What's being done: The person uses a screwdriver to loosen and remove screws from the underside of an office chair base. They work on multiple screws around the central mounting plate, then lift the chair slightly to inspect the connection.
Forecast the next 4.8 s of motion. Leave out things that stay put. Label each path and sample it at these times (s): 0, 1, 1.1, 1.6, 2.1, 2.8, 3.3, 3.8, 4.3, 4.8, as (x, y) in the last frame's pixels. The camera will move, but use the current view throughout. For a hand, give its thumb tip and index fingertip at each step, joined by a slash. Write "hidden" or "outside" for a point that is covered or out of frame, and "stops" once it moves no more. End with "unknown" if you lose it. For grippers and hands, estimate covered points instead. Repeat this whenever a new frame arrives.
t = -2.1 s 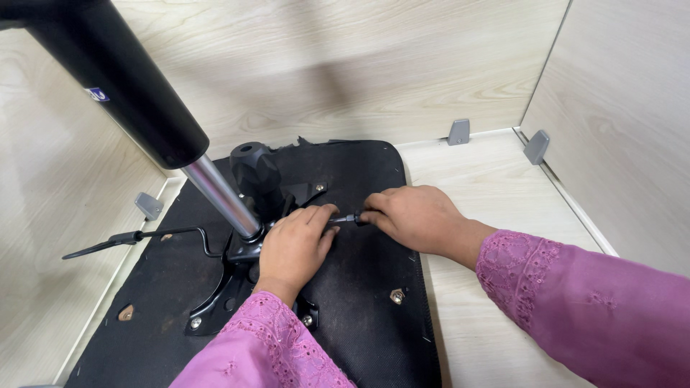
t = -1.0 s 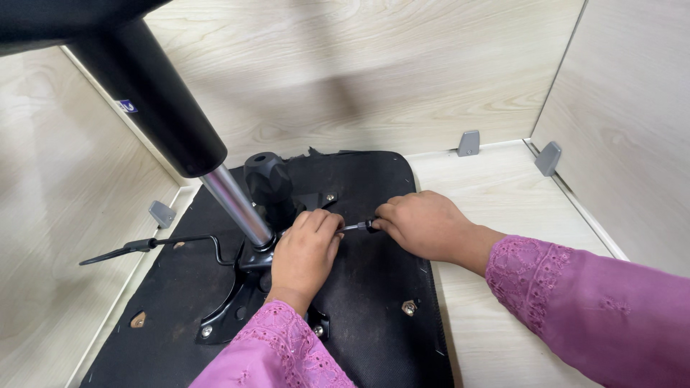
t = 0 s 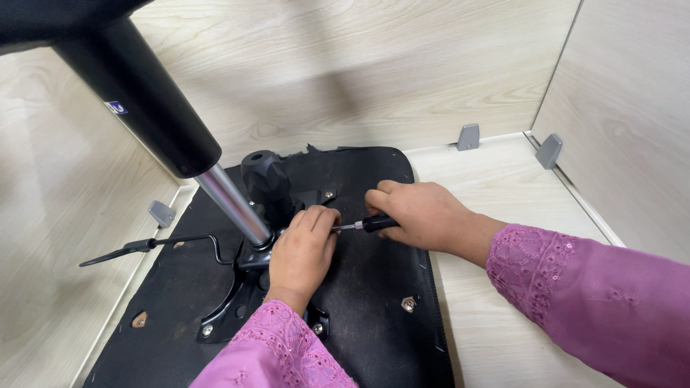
right hand: (383, 233)/(382, 213) (378, 261)/(370, 215) (381, 247)/(382, 223) (380, 233)/(381, 214) (378, 251)/(378, 218) (378, 243)/(379, 222) (384, 241)/(385, 223) (375, 252)/(378, 216) (367, 237)/(388, 238) (370, 234)/(382, 225)

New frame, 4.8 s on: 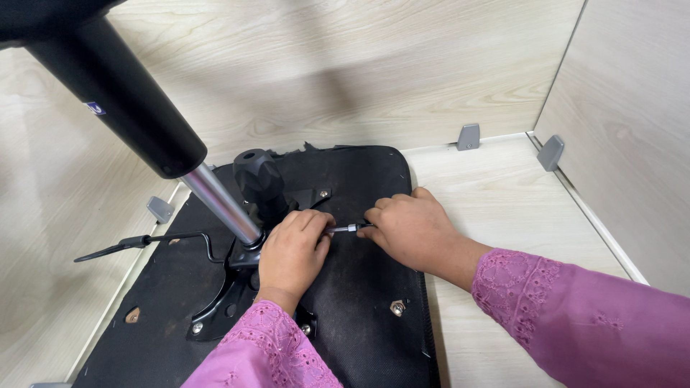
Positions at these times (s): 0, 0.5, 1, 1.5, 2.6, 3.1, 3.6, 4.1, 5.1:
right hand: (362, 236)/(375, 226) (361, 238)/(377, 225) (366, 243)/(376, 222) (365, 242)/(375, 221) (373, 244)/(368, 219) (367, 259)/(360, 212) (363, 239)/(368, 221) (363, 238)/(376, 228) (373, 244)/(377, 224)

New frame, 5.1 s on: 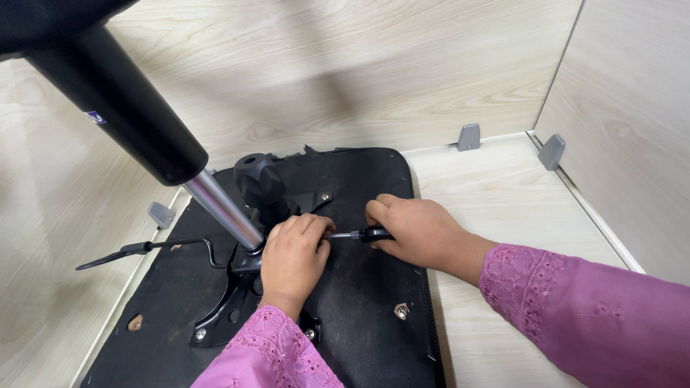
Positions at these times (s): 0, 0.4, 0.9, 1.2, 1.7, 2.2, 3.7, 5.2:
right hand: (375, 246)/(379, 226) (369, 256)/(362, 208) (366, 248)/(378, 225) (370, 241)/(381, 223) (372, 248)/(380, 227) (377, 249)/(370, 224) (368, 242)/(373, 220) (364, 240)/(376, 224)

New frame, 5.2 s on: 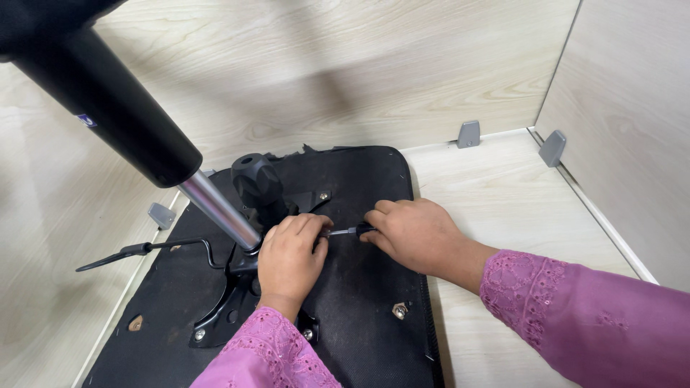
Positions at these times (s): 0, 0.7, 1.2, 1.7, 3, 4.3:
black-handled screwdriver: (361, 230) (362, 231) (358, 234) (359, 225) (371, 224) (381, 215)
left hand: (324, 237)/(327, 226) (322, 238)/(324, 229) (323, 240)/(325, 231) (330, 234)/(332, 225) (350, 230)/(352, 216) (353, 229)/(351, 211)
right hand: (363, 239)/(374, 224) (366, 251)/(370, 221) (363, 238)/(380, 231) (363, 234)/(376, 222) (379, 248)/(377, 213) (421, 207)/(422, 197)

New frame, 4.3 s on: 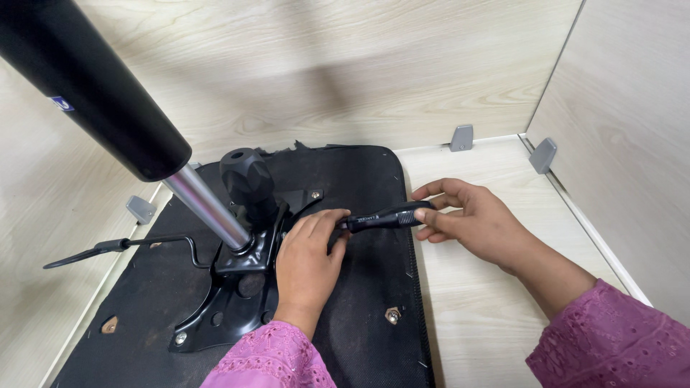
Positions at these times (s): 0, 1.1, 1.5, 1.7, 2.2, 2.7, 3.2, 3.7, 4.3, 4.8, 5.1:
right hand: (417, 213)/(417, 202) (418, 233)/(414, 211) (414, 201)/(413, 207) (410, 226)/(402, 194) (410, 220)/(419, 211) (417, 206)/(420, 209) (422, 216)/(412, 196) (410, 224)/(405, 190) (424, 222)/(412, 193) (408, 220)/(411, 192) (420, 216)/(409, 195)

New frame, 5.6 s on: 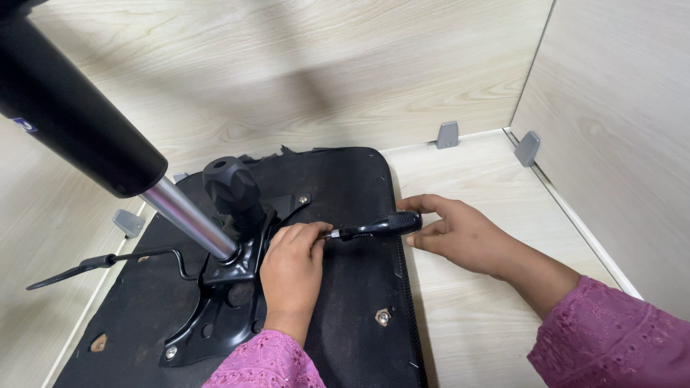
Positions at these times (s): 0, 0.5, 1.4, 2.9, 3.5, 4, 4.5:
right hand: (404, 238)/(398, 206) (413, 213)/(408, 223) (412, 227)/(404, 209) (407, 208)/(421, 245) (406, 211)/(415, 240) (406, 217)/(412, 229) (410, 232)/(406, 213)

